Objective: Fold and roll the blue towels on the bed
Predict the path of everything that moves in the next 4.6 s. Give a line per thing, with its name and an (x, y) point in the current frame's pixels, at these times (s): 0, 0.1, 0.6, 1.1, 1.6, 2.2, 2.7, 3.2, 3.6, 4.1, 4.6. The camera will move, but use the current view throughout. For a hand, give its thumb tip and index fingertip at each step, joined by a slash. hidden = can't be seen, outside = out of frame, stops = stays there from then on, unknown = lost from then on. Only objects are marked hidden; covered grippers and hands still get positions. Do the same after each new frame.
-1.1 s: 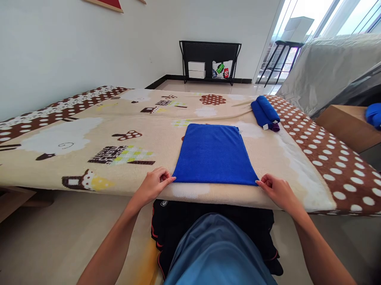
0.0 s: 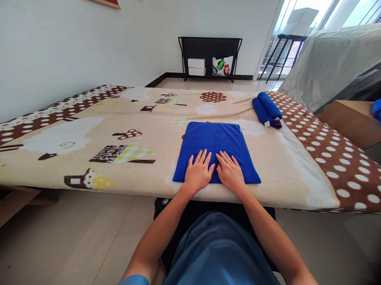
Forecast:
left hand: (213, 165)/(211, 153) (210, 165)/(207, 153) (193, 165)/(192, 155) (202, 143)/(200, 135) (204, 136)/(206, 130) (197, 128)/(193, 123) (208, 140)/(207, 132) (203, 179)/(209, 167) (174, 184)/(182, 179) (171, 182)/(178, 179) (170, 186)/(176, 185)
right hand: (219, 165)/(216, 155) (223, 165)/(220, 155) (240, 165)/(236, 156) (225, 142)/(226, 136) (211, 137)/(208, 131) (232, 129)/(234, 126) (216, 137)/(216, 133) (225, 179)/(218, 168) (259, 188)/(251, 182) (260, 182)/(255, 179) (263, 187)/(257, 184)

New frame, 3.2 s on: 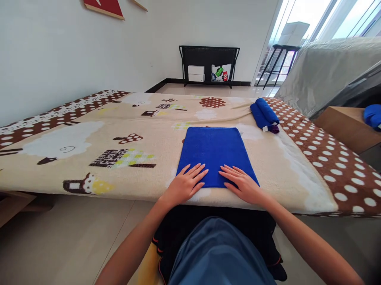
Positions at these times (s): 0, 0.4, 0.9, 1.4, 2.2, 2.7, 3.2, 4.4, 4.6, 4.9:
left hand: (204, 183)/(210, 171) (175, 188)/(183, 182) (172, 185)/(179, 183) (172, 190)/(178, 189) (177, 181)/(176, 180) (176, 182)/(181, 182) (188, 181)/(190, 179) (214, 198)/(220, 182) (213, 197)/(219, 182) (193, 194)/(201, 179)
right hand: (226, 183)/(219, 172) (259, 192)/(251, 185) (260, 186)/(255, 183) (264, 190)/(258, 188) (258, 181)/(259, 184) (259, 183)/(256, 180) (251, 182)/(255, 182) (220, 203)/(220, 182) (217, 204)/(217, 182) (241, 197)/(241, 180)

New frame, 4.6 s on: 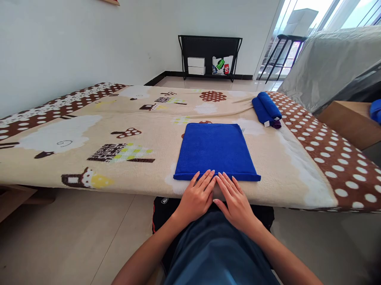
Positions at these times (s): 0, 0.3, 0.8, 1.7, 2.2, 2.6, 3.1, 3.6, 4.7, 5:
left hand: (212, 193)/(218, 177) (191, 189)/(200, 175) (176, 181)/(185, 175) (175, 180)/(178, 182) (188, 175)/(192, 169) (196, 184)/(205, 172) (214, 182)/(222, 171) (201, 177)/(206, 168) (179, 183)/(188, 174) (180, 176)/(188, 169)
right hand: (216, 200)/(216, 178) (240, 192)/(240, 176) (255, 184)/(250, 176) (259, 180)/(256, 179) (244, 177)/(239, 171) (237, 181)/(232, 172) (223, 181)/(216, 172) (232, 177)/(228, 168) (256, 182)/(251, 174) (254, 176)/(249, 172)

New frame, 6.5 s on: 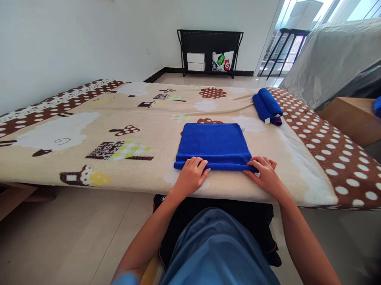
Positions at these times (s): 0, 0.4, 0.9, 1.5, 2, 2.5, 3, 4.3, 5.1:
left hand: (209, 169)/(209, 164) (200, 174)/(202, 169) (182, 177)/(182, 176) (179, 176)/(178, 176) (184, 171)/(192, 166) (195, 179)/(203, 170) (216, 177)/(219, 167) (182, 173)/(190, 169) (208, 177)/(217, 167)
right hand: (246, 170)/(246, 167) (253, 174)/(249, 169) (254, 181)/(252, 178) (256, 176)/(257, 178) (248, 174)/(242, 171) (242, 181)/(235, 170) (226, 176)/(218, 166) (247, 174)/(241, 169) (227, 176)/(218, 170)

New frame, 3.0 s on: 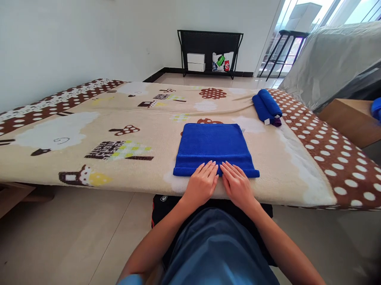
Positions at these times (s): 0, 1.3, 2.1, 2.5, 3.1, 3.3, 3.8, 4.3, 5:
left hand: (217, 177)/(220, 167) (182, 173)/(190, 169) (208, 177)/(217, 168) (193, 175)/(196, 164) (215, 175)/(217, 165) (213, 174)/(215, 164) (213, 174)/(216, 164) (213, 174)/(215, 164) (186, 168)/(188, 160)
right hand: (226, 177)/(218, 166) (247, 174)/(241, 170) (227, 176)/(219, 170) (242, 174)/(238, 165) (221, 174)/(217, 165) (224, 174)/(221, 164) (225, 173)/(222, 164) (225, 173)/(222, 164) (241, 170)/(240, 162)

